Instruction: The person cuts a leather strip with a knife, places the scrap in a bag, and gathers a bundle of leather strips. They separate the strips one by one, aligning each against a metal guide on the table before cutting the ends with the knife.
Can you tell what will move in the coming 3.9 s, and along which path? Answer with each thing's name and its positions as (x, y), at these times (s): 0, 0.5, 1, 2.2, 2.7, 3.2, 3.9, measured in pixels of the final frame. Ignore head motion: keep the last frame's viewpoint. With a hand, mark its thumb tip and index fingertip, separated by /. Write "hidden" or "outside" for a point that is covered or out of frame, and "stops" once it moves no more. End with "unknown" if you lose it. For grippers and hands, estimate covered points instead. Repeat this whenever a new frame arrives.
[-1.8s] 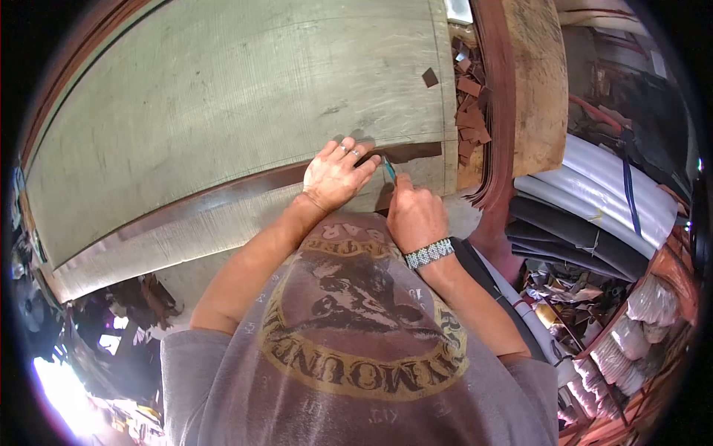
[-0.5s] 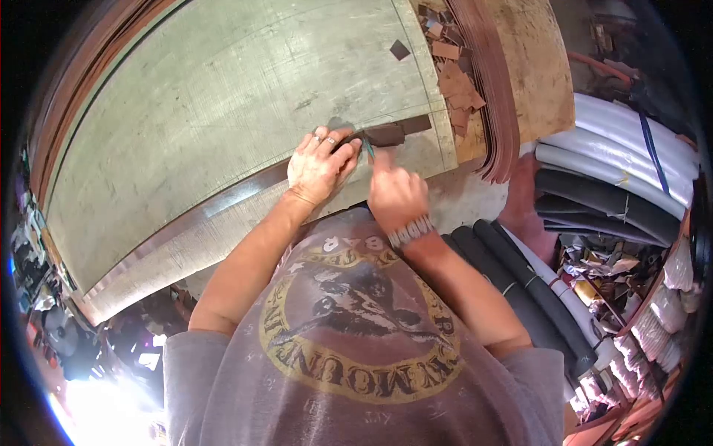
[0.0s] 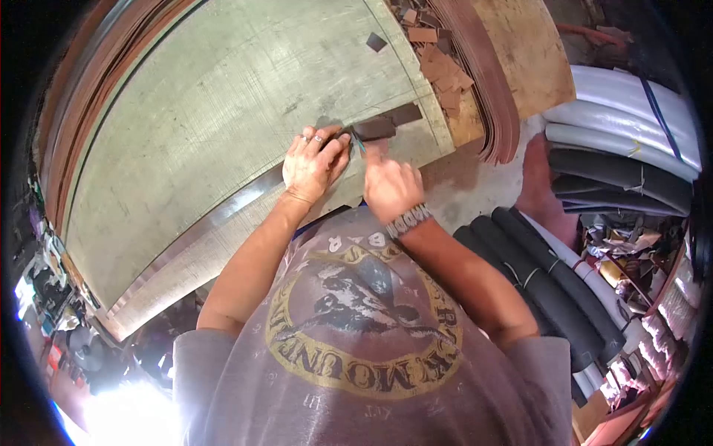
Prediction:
utility knife with blue and brown handle: (360, 145) (362, 128) (312, 8) stops
slim bundle of glossy dark brown leather strips: (236, 202) (263, 302) (252, 316) (418, 177) stops
stack of dark brown leather end offcuts: (381, 124) (381, 124) (381, 124) (414, 39) (457, 45) (450, 46) (440, 47)
bunch of small brown leather scraps: (438, 61) (438, 61) (438, 61) (438, 61) (438, 61) (452, 67) (440, 44)
thick bundle of reddish-brown leather strips: (470, 39) (470, 39) (470, 39) (470, 39) (454, 7) outside outside
left hand: (344, 150)/(343, 143) (341, 153)/(347, 138) (332, 165)/(345, 143) (340, 163)/(347, 140) (450, 67)/(429, 23) (472, 74)/(474, 47) (416, 78)/(451, 26)
right hand: (371, 170)/(375, 157) (383, 147)/(385, 143) (336, 83)/(339, 45) (413, 24)/(411, 16) (482, 101)/(518, 84) (489, 97)/(514, 80) (427, 56)/(454, 53)

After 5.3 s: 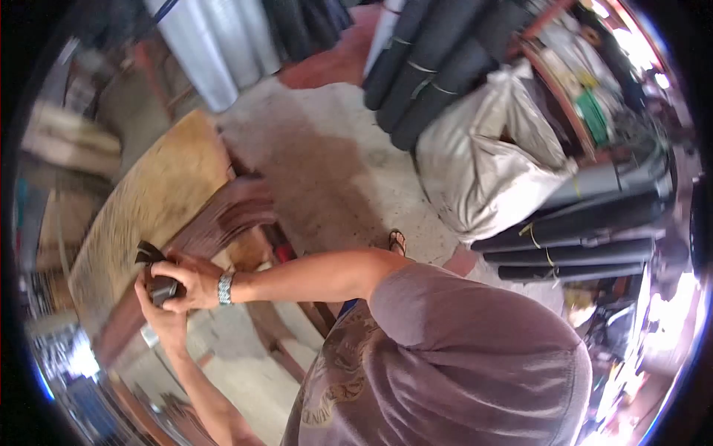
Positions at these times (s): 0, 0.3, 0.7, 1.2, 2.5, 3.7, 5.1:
stack of dark brown leather end offcuts: (163, 287) (314, 152) (575, 113) hidden hidden hidden hidden
bunch of small brown leather scraps: (153, 259) (334, 102) (577, 113) hidden (191, 313) (190, 309) (201, 311)
left hand: (182, 287)/(147, 267) (312, 166)/(285, 117) (559, 121)/(560, 98) (524, 136)/(516, 142) (190, 287)/(170, 303) (213, 298)/(198, 318) (235, 280)/(210, 321)
right hand: (172, 305)/(155, 271) (293, 184)/(300, 126) (559, 116)/(567, 104) (546, 159)/(544, 158) (220, 298)/(205, 290) (181, 317)/(178, 318) (207, 303)/(191, 297)

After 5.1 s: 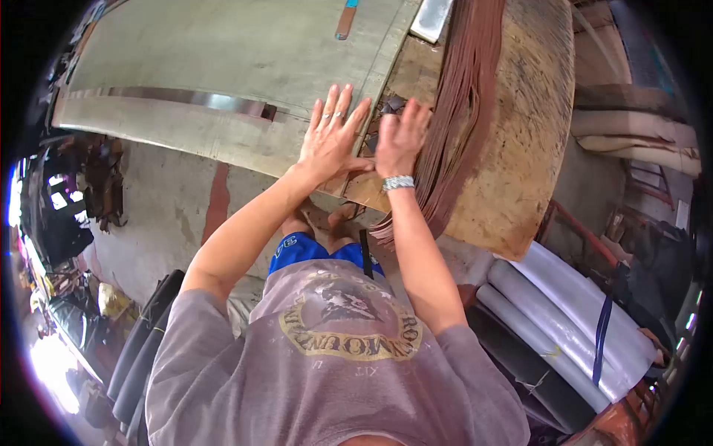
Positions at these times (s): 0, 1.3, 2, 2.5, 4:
bunch of small brown leather scraps: (381, 120) (439, 98) (422, 297) (271, 426) hidden
left hand: (369, 164)/(367, 98) (314, 136)/(324, 116) (387, 118)/(399, 119) (429, 100)/(438, 98) (145, 128)/(146, 118)
right hand: (386, 115)/(413, 99) (445, 91)/(432, 98) (433, 309)/(417, 304) (272, 429)/(272, 428) (251, 282)/(270, 276)

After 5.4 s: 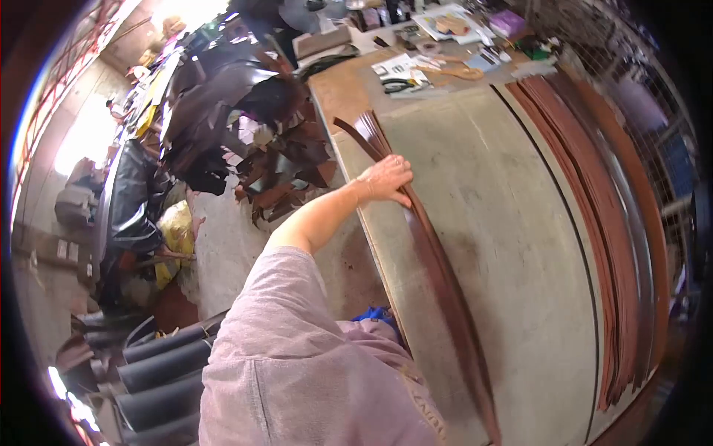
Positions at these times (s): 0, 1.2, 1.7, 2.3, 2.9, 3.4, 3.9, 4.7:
slim bundle of glossy dark brown leather strips: hidden (515, 356) (524, 386) (520, 381) (518, 375) (518, 373) (518, 371) (516, 366)

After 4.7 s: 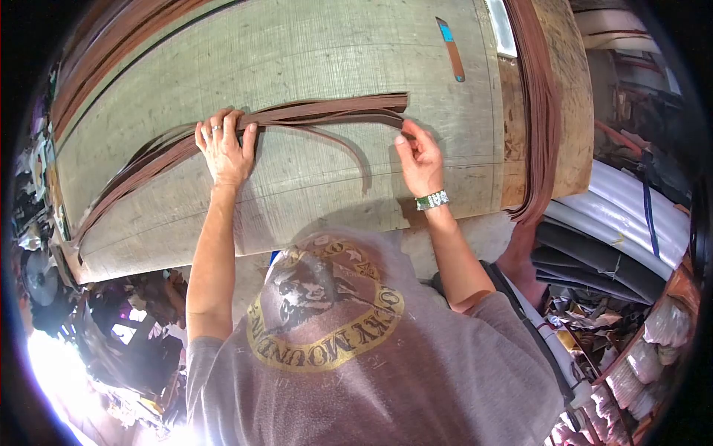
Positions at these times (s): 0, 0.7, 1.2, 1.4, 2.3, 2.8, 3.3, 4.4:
slim bundle of glossy dark brown leather strips: (245, 119) (244, 121) (242, 120) (219, 127) (113, 190) (113, 190) (113, 190) (172, 156)
single glossy brown leather strip: hidden hidden hidden hidden (94, 213) (85, 124) (92, 68) (92, 76)
left hand: (253, 124)/(238, 111) (253, 124)/(239, 111) (252, 124)/(239, 112) (254, 131)/(235, 109) (78, 234)/(80, 213) (55, 172)/(55, 173) (59, 132)/(59, 130) (131, 198)/(117, 160)
right hand: (399, 138)/(404, 127) (383, 114)/(387, 108) (388, 103)/(388, 108) (396, 98)/(399, 95) (115, 218)/(120, 208) outside outside (168, 198)/(162, 158)

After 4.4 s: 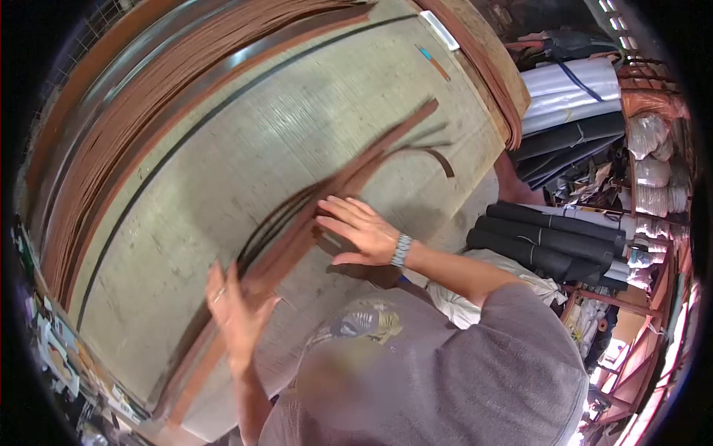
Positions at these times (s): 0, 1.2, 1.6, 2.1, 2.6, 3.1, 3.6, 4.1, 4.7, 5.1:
slim bundle of glossy dark brown leather strips: (295, 229) (256, 269) (217, 295) (227, 289) (284, 225) (278, 233) (271, 237) (271, 237) (271, 237) (292, 229)
single dark brown leather strip: (284, 265) (284, 265) (214, 333) (248, 300) (303, 248) (303, 248) (308, 325) (193, 265) (182, 148) (182, 148)
left hand: (266, 298)/(226, 263) (295, 272)/(259, 254) (263, 276)/(242, 271) (183, 353)/(175, 356) (200, 344)/(182, 344) (230, 328)/(220, 326) (237, 389)/(233, 393) (86, 374)/(91, 388) (155, 311)/(129, 288) (259, 286)/(236, 265)
right hand: (336, 257)/(320, 217) (314, 234)/(296, 208) (316, 203)/(308, 184) (351, 168)/(345, 144) (339, 172)/(340, 137) (335, 172)/(334, 139) (294, 359)/(266, 328) (380, 121)/(415, 111) (311, 177)/(290, 126) (321, 228)/(313, 197)

